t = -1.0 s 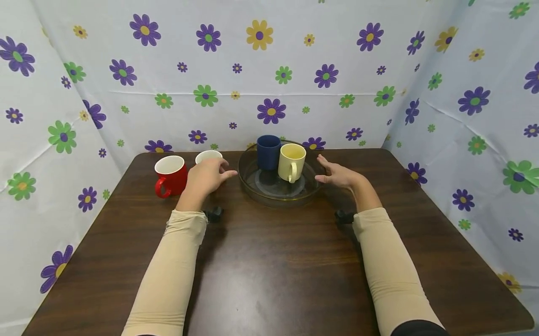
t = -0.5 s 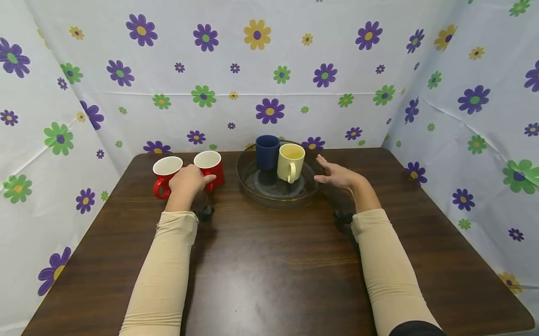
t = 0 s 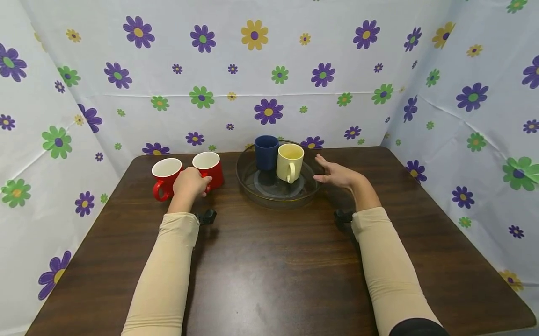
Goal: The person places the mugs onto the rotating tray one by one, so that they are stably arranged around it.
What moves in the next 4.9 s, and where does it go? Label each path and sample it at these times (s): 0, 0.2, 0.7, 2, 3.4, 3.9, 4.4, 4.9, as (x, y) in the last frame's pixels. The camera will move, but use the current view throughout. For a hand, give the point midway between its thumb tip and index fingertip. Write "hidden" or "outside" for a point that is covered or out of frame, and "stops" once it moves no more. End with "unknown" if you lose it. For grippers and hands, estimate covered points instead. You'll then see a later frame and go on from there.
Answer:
red mug with white inside: (208, 171) (208, 170) (209, 166) (214, 154) (226, 154) (232, 155) (238, 157) (245, 158)
left hand: (206, 184) (202, 183) (199, 177) (200, 165) (210, 160) (216, 161) (221, 162) (228, 163)

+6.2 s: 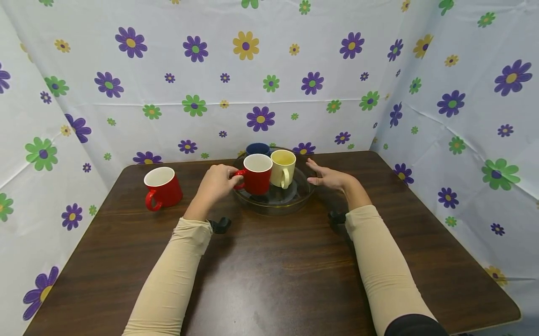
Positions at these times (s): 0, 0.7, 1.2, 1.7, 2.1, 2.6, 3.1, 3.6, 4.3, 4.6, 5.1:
red mug with white inside: (258, 174) (262, 177) (266, 177) (270, 180) (270, 182) stops
left hand: (241, 179) (246, 182) (250, 182) (253, 184) (254, 186) (254, 185) (254, 187) (225, 167) (146, 185) (147, 196) (154, 202)

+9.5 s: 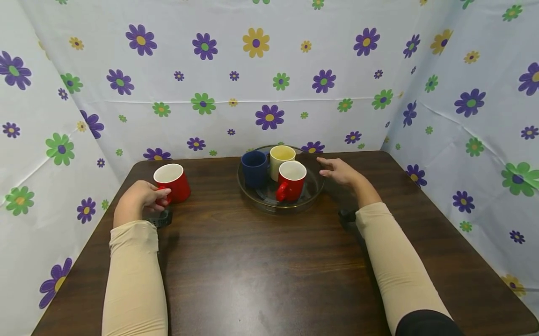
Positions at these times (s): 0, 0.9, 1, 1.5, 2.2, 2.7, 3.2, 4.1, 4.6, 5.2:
red mug with white inside: (172, 183) (172, 183) (172, 183) (171, 184) (172, 184) (172, 184) (172, 184) (181, 175) (187, 174) (200, 172)
left hand: (165, 197) (165, 198) (164, 198) (164, 197) (165, 199) (164, 200) (163, 198) (168, 187) (172, 186) (184, 185)

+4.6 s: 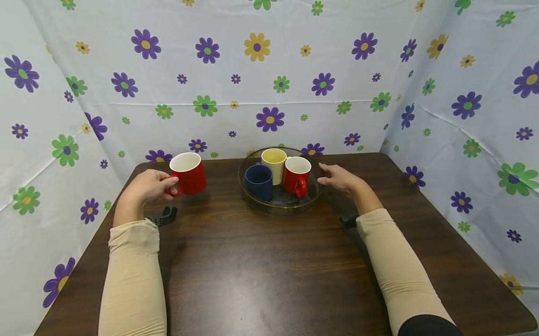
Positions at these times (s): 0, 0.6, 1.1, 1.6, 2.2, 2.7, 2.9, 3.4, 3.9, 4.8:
red mug with white inside: (189, 174) (201, 172) (210, 170) (214, 168) (225, 163) (233, 159) (237, 157) (252, 154) (266, 150) (286, 161)
left hand: (174, 186) (186, 184) (194, 182) (198, 179) (206, 173) (214, 168) (218, 166) (232, 163) (244, 158) (262, 165)

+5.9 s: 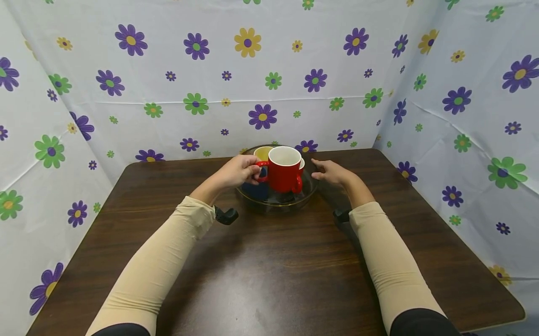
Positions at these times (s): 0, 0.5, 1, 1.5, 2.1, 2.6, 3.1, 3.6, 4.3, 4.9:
red mug with white inside: (284, 169) (285, 171) (287, 176) (286, 179) (287, 182) (289, 187) (290, 187) (284, 187) stops
left hand: (260, 171) (261, 175) (264, 179) (266, 184) (271, 188) (273, 192) (271, 194) (252, 179) stops
right hand: (312, 168) (312, 167) (312, 167) (312, 168) (312, 167) (312, 167) (311, 167) (305, 172) (298, 172) (298, 173)

